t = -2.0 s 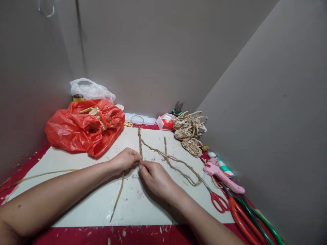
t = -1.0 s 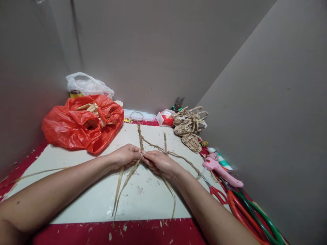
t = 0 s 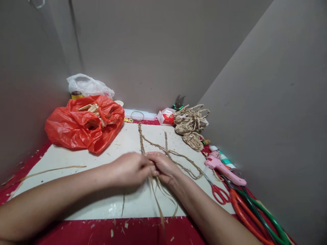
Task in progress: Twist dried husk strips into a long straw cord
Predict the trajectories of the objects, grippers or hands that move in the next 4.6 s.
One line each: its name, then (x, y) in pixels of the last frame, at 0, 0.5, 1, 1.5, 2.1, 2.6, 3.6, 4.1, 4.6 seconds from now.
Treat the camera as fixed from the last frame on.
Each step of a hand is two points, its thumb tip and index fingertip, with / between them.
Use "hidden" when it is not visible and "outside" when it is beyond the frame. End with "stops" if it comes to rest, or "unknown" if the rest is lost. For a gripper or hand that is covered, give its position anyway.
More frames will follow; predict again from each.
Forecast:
braided straw cord with loose husk ends: (143, 148) (141, 148) (141, 149) (142, 148) (142, 148) (142, 148) (139, 141) (141, 138) (141, 137)
left hand: (149, 169)/(143, 177) (143, 156)/(144, 163) (143, 157)/(141, 163) (145, 156)/(140, 161) (147, 157)/(141, 160) (145, 158)/(142, 162) (141, 153)/(139, 156) (140, 148)/(139, 152) (140, 137)/(139, 141)
right hand: (143, 156)/(145, 161) (142, 156)/(144, 162) (145, 158)/(145, 165) (142, 165)/(142, 173) (142, 175)/(152, 187) (151, 144)/(151, 147) (139, 129)/(141, 131) (155, 126)/(158, 128) (140, 142)/(142, 149)

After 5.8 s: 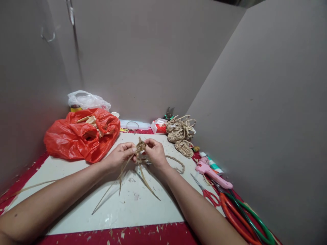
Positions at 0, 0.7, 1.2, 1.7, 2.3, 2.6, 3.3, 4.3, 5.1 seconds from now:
braided straw cord with loose husk ends: (141, 148) (137, 148) (136, 152) (140, 150) (136, 152) (138, 160) (139, 161) (135, 152) (140, 161)
left hand: (137, 148)/(136, 154) (136, 150)/(136, 156) (136, 153)/(132, 157) (139, 155)/(136, 158) (133, 149)/(132, 152) (134, 152)/(135, 154) (140, 154)/(137, 157) (131, 155)/(135, 157) (137, 165)/(141, 167)
right hand: (142, 145)/(145, 146) (138, 150)/(140, 152) (140, 154)/(141, 156) (143, 147)/(144, 148) (170, 130)/(172, 130) (169, 131)/(168, 123) (144, 146)/(145, 147) (138, 146)/(137, 145) (139, 156)/(141, 157)

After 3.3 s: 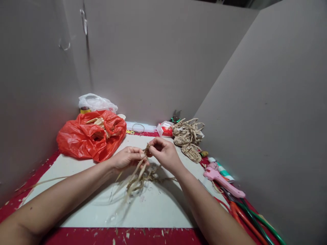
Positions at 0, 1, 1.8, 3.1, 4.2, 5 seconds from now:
braided straw cord with loose husk ends: (145, 162) (141, 153) (145, 163) (146, 162) (139, 150) (150, 146)
left hand: (146, 155)/(143, 159) (137, 156)/(141, 158) (142, 166)/(147, 168) (145, 162)/(146, 166) (141, 144)/(142, 143) (139, 144)/(142, 144)
right hand: (150, 148)/(151, 149) (144, 148)/(143, 147) (145, 157)/(146, 159) (152, 147)/(153, 148) (140, 139)/(142, 140) (195, 166)/(193, 169)

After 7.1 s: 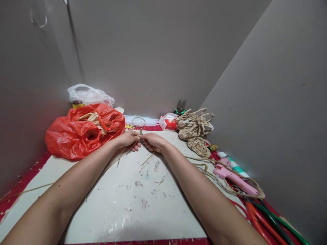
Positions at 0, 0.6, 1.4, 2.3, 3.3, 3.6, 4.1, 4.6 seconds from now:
left hand: (141, 139)/(141, 141) (145, 149)/(144, 149) (143, 139)/(143, 142) (142, 140)/(139, 141) (139, 137)/(134, 136) (140, 137)/(134, 136) (143, 141)/(142, 145) (140, 142)/(138, 145)
right hand: (139, 138)/(146, 140) (140, 139)/(145, 140) (142, 140)/(144, 142) (143, 143)/(143, 148) (146, 132)/(147, 138) (143, 132)/(141, 139) (138, 137)/(143, 145) (138, 139)/(143, 143)

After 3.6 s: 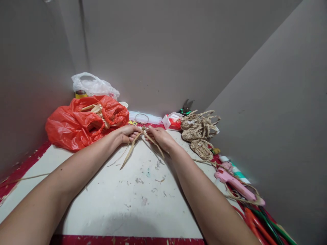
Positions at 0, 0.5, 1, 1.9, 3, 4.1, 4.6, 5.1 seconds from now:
braided straw cord with loose husk ends: (144, 132) (144, 134) (144, 133) (155, 144) (145, 136) stops
left hand: (143, 133)/(137, 132) (146, 138)/(145, 141) (143, 139)/(141, 141) (152, 144)/(149, 144) (146, 137)/(143, 141) (147, 137)/(145, 141) (146, 140)/(140, 142) unknown
right hand: (146, 128)/(144, 136) (141, 133)/(145, 141) (141, 135)/(146, 140) (148, 137)/(151, 137) (150, 140)/(151, 144) (142, 132)/(146, 142) (143, 137)/(146, 141) (146, 137)/(149, 138)

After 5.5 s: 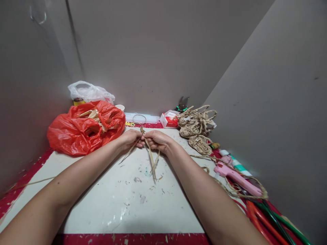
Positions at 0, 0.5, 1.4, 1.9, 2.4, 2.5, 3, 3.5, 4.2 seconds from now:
left hand: (143, 135)/(143, 138) (142, 138)/(143, 142) (144, 138)/(138, 139) (143, 137)/(139, 138) (145, 139)/(143, 142) (144, 140)/(141, 142) (145, 145)/(143, 145) unknown
right hand: (143, 137)/(145, 138) (142, 139)/(143, 144) (139, 146)/(139, 149) (141, 132)/(143, 140) (140, 137)/(146, 141) (140, 138)/(146, 141) (139, 139)/(145, 140) (144, 142)/(145, 143) (146, 141)/(149, 141)

